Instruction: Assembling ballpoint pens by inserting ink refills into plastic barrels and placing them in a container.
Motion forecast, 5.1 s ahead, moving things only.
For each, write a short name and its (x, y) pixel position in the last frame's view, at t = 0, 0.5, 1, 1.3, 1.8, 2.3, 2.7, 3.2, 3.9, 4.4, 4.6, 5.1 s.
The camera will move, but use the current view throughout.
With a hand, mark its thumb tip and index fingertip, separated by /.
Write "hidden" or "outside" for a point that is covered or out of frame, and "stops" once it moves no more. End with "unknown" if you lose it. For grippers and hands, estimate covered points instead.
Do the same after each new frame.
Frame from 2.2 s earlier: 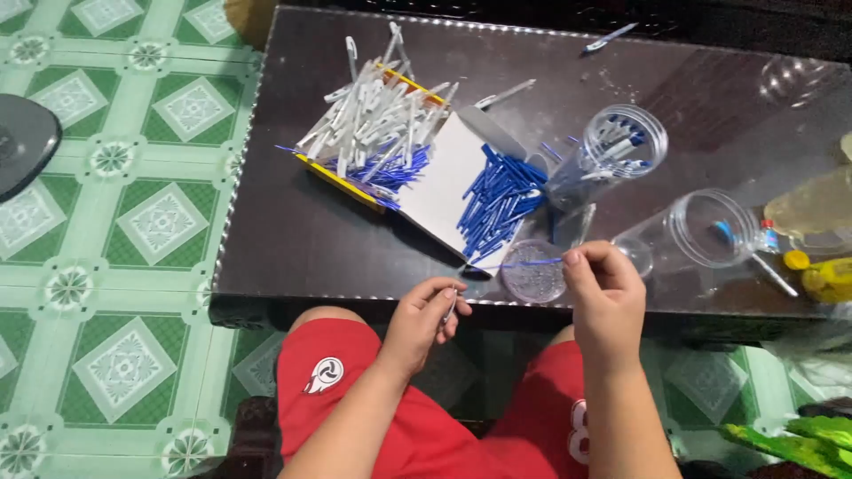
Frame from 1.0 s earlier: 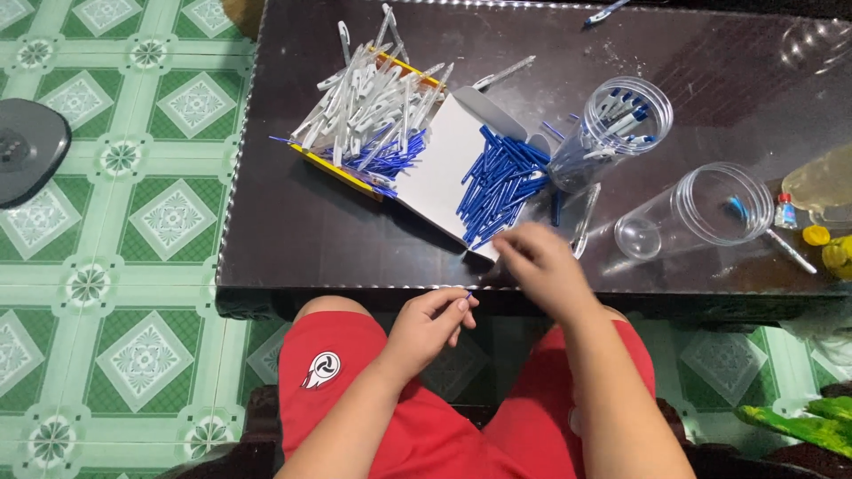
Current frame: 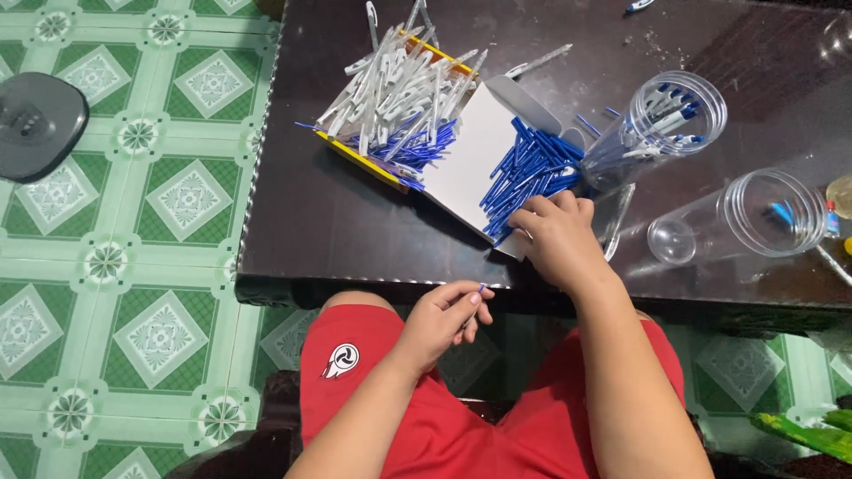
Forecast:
clear pen barrel with white clip: (471, 301) (460, 294) (468, 295) (475, 295) (481, 304) (473, 307) (477, 293) (474, 295) (472, 303) (471, 292) (638, 218) (762, 86)
dark blue pen insert tube: hidden (484, 267) (488, 292) (497, 290) (507, 293) (502, 290) (499, 288) (495, 285) hidden hidden hidden hidden
left hand: (477, 295)/(489, 293) (465, 289)/(477, 280) (467, 298)/(482, 286) (473, 302)/(489, 289) (485, 306)/(503, 294) (485, 312)/(492, 286) (483, 303)/(487, 289) (478, 300)/(481, 278) (477, 310)/(478, 298) (479, 295)/(480, 286) (472, 285)/(477, 291) (511, 335)/(496, 342)
right hand: (519, 238)/(518, 228) (504, 282)/(493, 272) (514, 300)/(494, 291) (522, 290)/(507, 285) (533, 291)/(514, 286) (513, 306)/(494, 302) (495, 294)/(478, 283) (504, 287)/(493, 275) (487, 290)/(474, 292) (491, 279)/(485, 274) (682, 218)/(684, 217) outside/(847, 82)

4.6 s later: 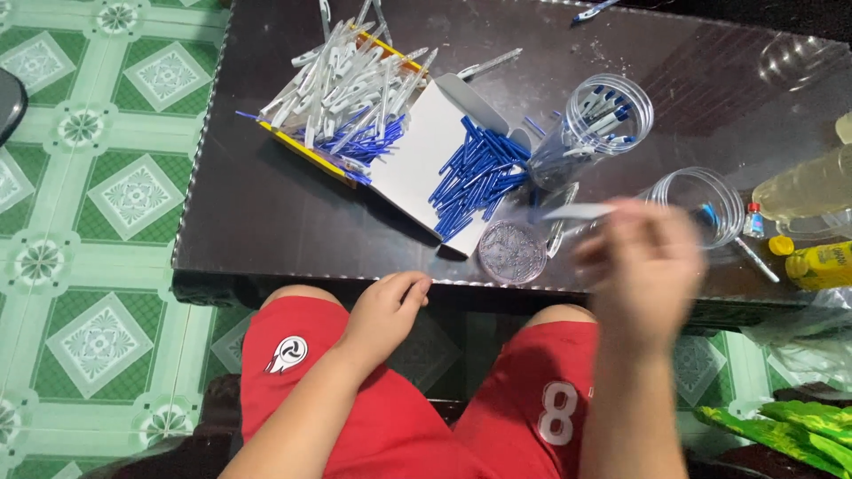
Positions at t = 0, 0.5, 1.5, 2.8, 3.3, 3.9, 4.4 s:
clear pen barrel with white clip: (575, 213) (687, 88) hidden hidden hidden hidden hidden
clear pen barrel with white clip: hidden hidden hidden hidden (340, 161) (371, 213) (411, 244)
left hand: (423, 283)/(430, 290) (468, 335)/(453, 343) (459, 322)/(455, 323) (342, 149)/(330, 147) (319, 195)/(314, 194) (379, 259)/(379, 239) (405, 295)/(416, 244)
right hand: (614, 212)/(617, 211) (765, 75)/(759, 86) (525, 229)/(518, 220) (512, 221)/(507, 214) (508, 224)/(502, 217) (402, 153)/(403, 143) (380, 147)/(388, 150)

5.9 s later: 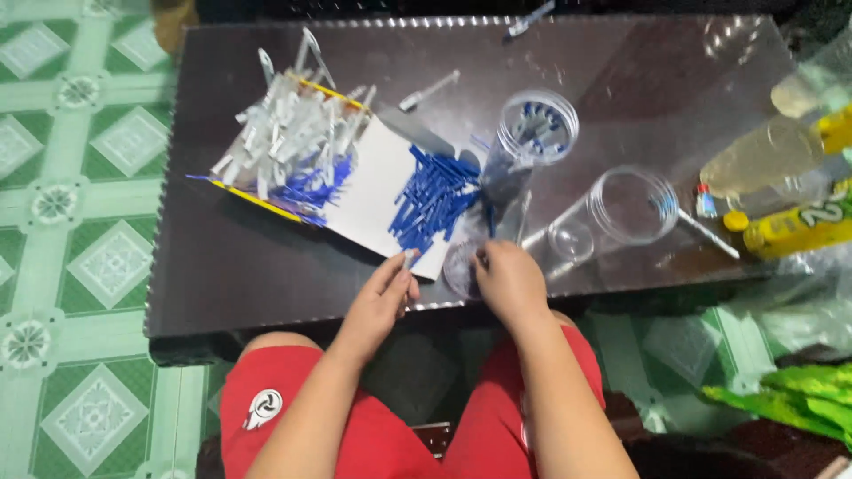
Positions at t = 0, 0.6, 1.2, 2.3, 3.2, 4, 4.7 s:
clear pen barrel with white clip: (405, 269) (419, 279) (409, 276) (408, 282) (422, 286) (405, 283) (406, 285)
thin blue ink refill: hidden hidden hidden (457, 302) (466, 287) (473, 269) hidden
left hand: (403, 272)/(417, 255) (426, 280)/(436, 269) (424, 273)/(428, 264) (430, 279)/(431, 271) (422, 273)/(430, 292) (428, 272)/(433, 279) (430, 277)/(433, 276)
right hand: (476, 260)/(482, 259) (449, 263)/(446, 253) (434, 265)/(430, 259) (441, 264)/(434, 252) (441, 277)/(440, 258) (439, 276)/(445, 262) (480, 270)/(475, 261)

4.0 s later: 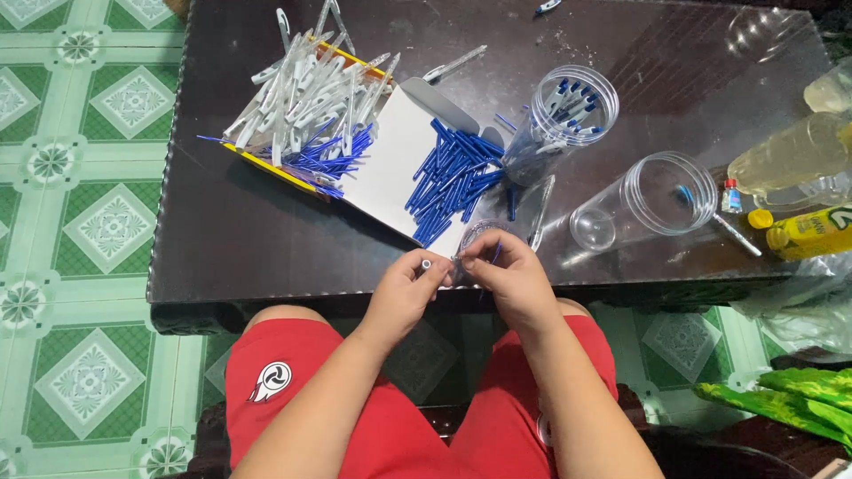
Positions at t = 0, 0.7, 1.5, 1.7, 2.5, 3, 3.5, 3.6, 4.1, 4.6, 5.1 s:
clear pen barrel with white clip: (422, 269) (423, 271) (444, 276) (438, 280) (442, 285) (451, 284) (450, 285) (450, 285) (446, 288) (426, 271) (399, 302)
thin blue ink refill: (494, 258) hidden hidden hidden (515, 255) (509, 257) (507, 258) (505, 259) (471, 272) (436, 247) (415, 241)
left hand: (447, 259)/(450, 266) (449, 263)/(450, 263) (453, 273)/(464, 257) (456, 276)/(465, 267) (455, 278)/(466, 278) (457, 281)/(468, 278) (456, 281)/(468, 280) (458, 281)/(469, 279) (460, 284)/(471, 283) (432, 259)/(447, 264) (412, 245)/(428, 246)
right hand: (458, 263)/(465, 249) (497, 259)/(493, 250) (460, 265)/(455, 257) (459, 266)/(454, 260) (577, 217)/(542, 232) (567, 218)/(531, 232) (570, 218)/(533, 233) (566, 218)/(529, 233) (497, 235)/(470, 248) (454, 230)/(444, 228) (446, 240)/(441, 238)

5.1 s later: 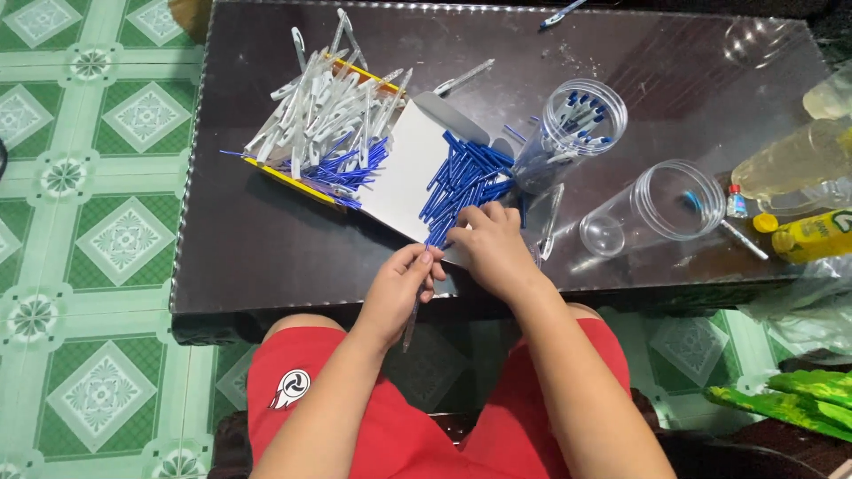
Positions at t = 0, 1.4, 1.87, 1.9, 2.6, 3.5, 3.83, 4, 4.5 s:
clear pen barrel with white clip: (415, 309) (439, 291) (437, 303) (437, 304) (446, 305) (460, 298) (460, 286) (468, 282) (469, 280)
dark blue pen insert tube: hidden (471, 247) (473, 255) (472, 255) (482, 268) (472, 290) hidden hidden hidden
left hand: (428, 253)/(443, 253) (444, 263)/(460, 254) (447, 275)/(462, 263) (447, 275)/(463, 264) (457, 285)/(471, 274) (465, 291)/(468, 291) (463, 284)/(467, 280) stops
right hand: (459, 247)/(455, 245) (473, 247)/(480, 221) (476, 247)/(474, 229) (479, 245)/(477, 229) (490, 252)/(483, 248) (476, 281)/(462, 270) (474, 260)/(460, 254) (485, 254)/(474, 243) (481, 249)/(468, 253)

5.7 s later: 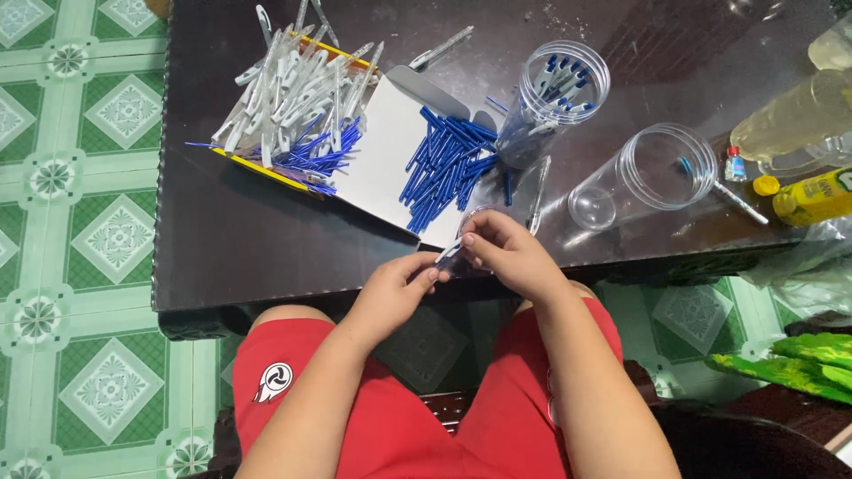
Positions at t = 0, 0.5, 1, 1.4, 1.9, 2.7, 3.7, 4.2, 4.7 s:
clear pen barrel with white clip: (445, 258) (627, 87) hidden hidden hidden hidden hidden hidden hidden
clear pen barrel with white clip: hidden hidden hidden hidden hidden (391, 86) (447, 236) (467, 289) (475, 311)
left hand: (436, 272)/(444, 257) (439, 256)/(451, 266) (440, 257)/(449, 265) (445, 264)/(444, 272) (441, 261)/(443, 264) (447, 262)/(451, 272) (480, 293)/(474, 310) (480, 300)/(489, 291) (481, 316)/(489, 311)
right hand: (462, 238)/(460, 235) (693, 76)/(702, 83) (549, 149)/(547, 132) (362, 165)/(353, 152) (335, 109)/(340, 103) (376, 92)/(387, 79) (336, 178)/(344, 166) (363, 155)/(372, 158) (508, 198)/(511, 205)

